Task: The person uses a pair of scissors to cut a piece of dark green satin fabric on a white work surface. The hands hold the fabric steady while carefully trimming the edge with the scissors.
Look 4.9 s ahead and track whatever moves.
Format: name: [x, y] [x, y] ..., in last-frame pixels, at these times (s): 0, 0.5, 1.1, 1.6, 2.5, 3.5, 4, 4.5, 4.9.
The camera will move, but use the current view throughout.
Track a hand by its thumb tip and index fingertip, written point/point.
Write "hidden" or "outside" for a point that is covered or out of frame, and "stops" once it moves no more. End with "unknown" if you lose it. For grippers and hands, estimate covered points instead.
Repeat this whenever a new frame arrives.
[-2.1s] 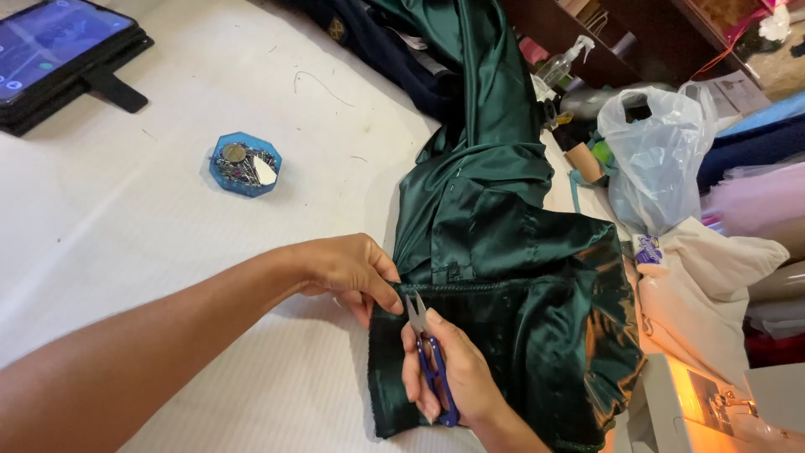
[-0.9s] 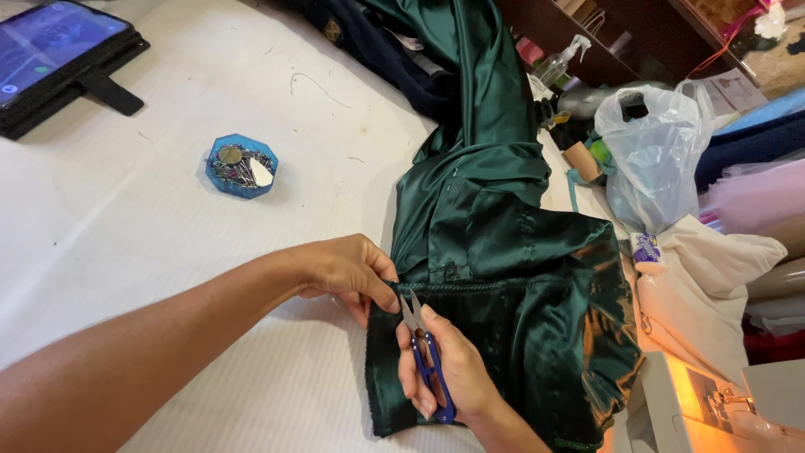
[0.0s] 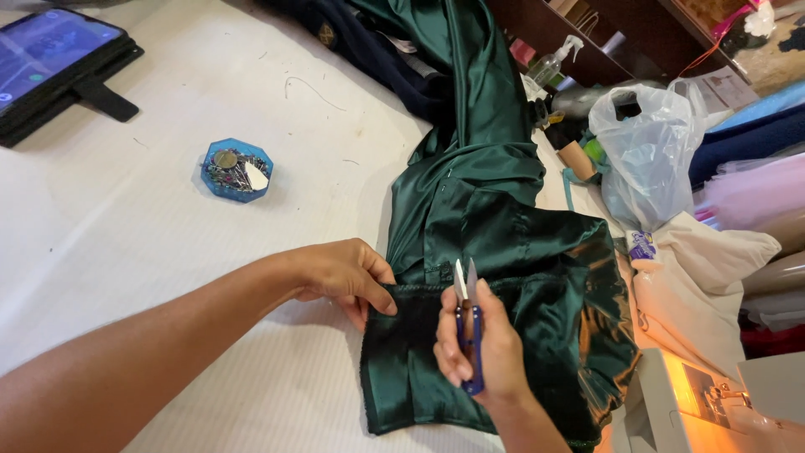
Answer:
blue thread snips: [469, 326] [437, 356] [433, 353] [434, 354] [432, 342] [434, 351] [432, 349] [430, 348] [441, 354]
left hand: [395, 314]/[386, 303] [402, 310]/[405, 307] [400, 308]/[405, 305] [399, 306]/[405, 303] [402, 306]/[403, 301] [408, 305]/[410, 302] stops
right hand: [479, 282]/[445, 310] [432, 309]/[408, 350] [427, 305]/[406, 347] [428, 308]/[406, 351] [428, 296]/[406, 332] [430, 305]/[408, 347] [429, 303]/[405, 345] [424, 301]/[407, 340] [434, 307]/[414, 349]

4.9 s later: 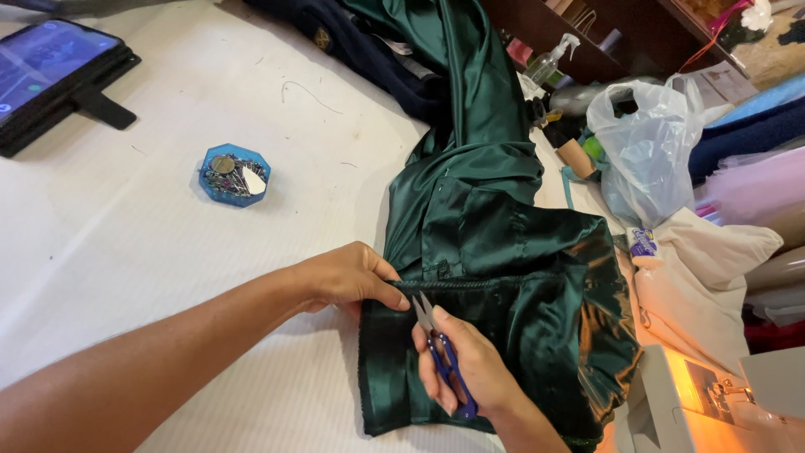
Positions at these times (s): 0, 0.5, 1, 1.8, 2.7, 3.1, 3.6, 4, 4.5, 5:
right hand: [436, 307]/[416, 349] [434, 304]/[416, 347] [436, 302]/[414, 343] [422, 304]/[412, 339] [428, 299]/[409, 338] [439, 296]/[420, 329] [435, 305]/[415, 347] stops

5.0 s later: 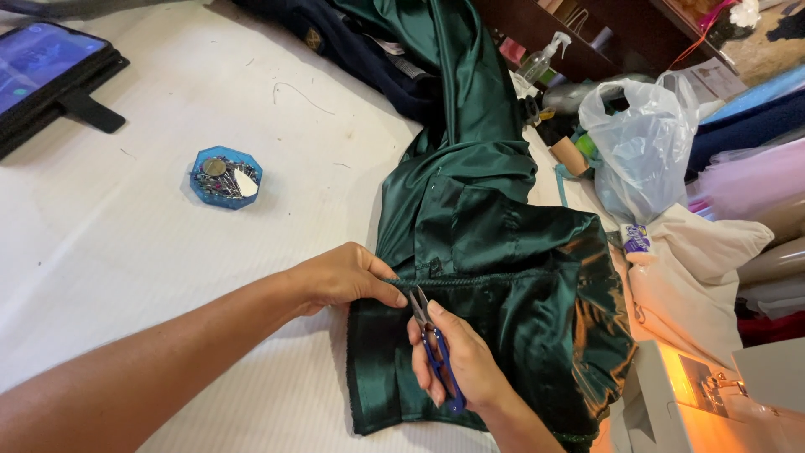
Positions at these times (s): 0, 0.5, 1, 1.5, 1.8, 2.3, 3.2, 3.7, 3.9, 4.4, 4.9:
right hand: [431, 301]/[411, 343] [429, 301]/[409, 343] [431, 298]/[409, 340] [427, 300]/[408, 344] [426, 302]/[407, 345] [426, 303]/[404, 348] [417, 311]/[399, 351] [426, 302]/[405, 346] [427, 303]/[403, 344] [426, 306]/[403, 348] [428, 299]/[401, 341]

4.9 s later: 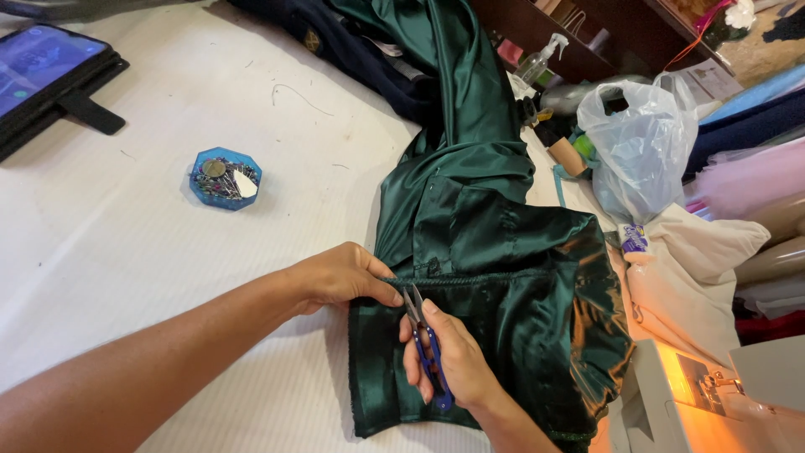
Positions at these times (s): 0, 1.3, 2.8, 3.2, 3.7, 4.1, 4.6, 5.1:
blue thread snips: [426, 346] [475, 313] [433, 347] [434, 347] [428, 346] [428, 346] [434, 341] [436, 349]
right hand: [427, 299]/[400, 341] [488, 277]/[454, 298] [427, 304]/[408, 347] [427, 302]/[408, 347] [424, 304]/[406, 342] [422, 307]/[407, 341] [430, 298]/[410, 335] [429, 306]/[413, 352]

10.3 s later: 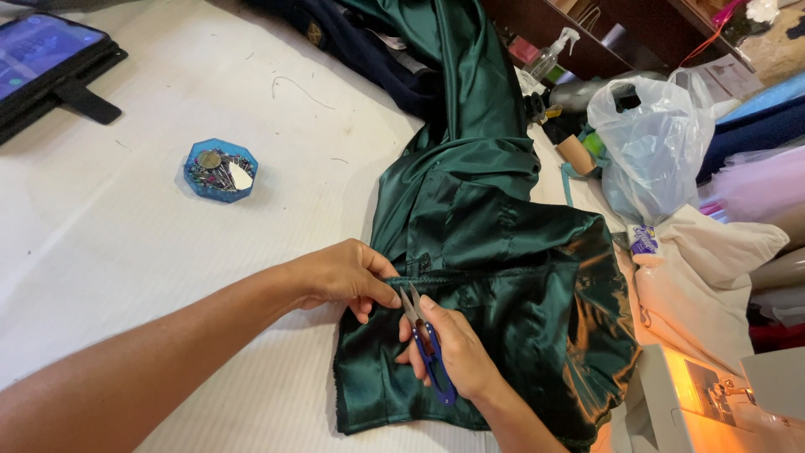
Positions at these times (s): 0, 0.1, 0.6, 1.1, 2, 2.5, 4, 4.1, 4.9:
blue thread snips: [426, 342] [425, 341] [433, 344] [430, 342] [441, 335] [437, 346] stops
right hand: [423, 297]/[401, 343] [424, 297]/[401, 341] [428, 297]/[407, 342] [424, 297]/[404, 343] [444, 290]/[418, 330] [437, 301]/[413, 346] stops

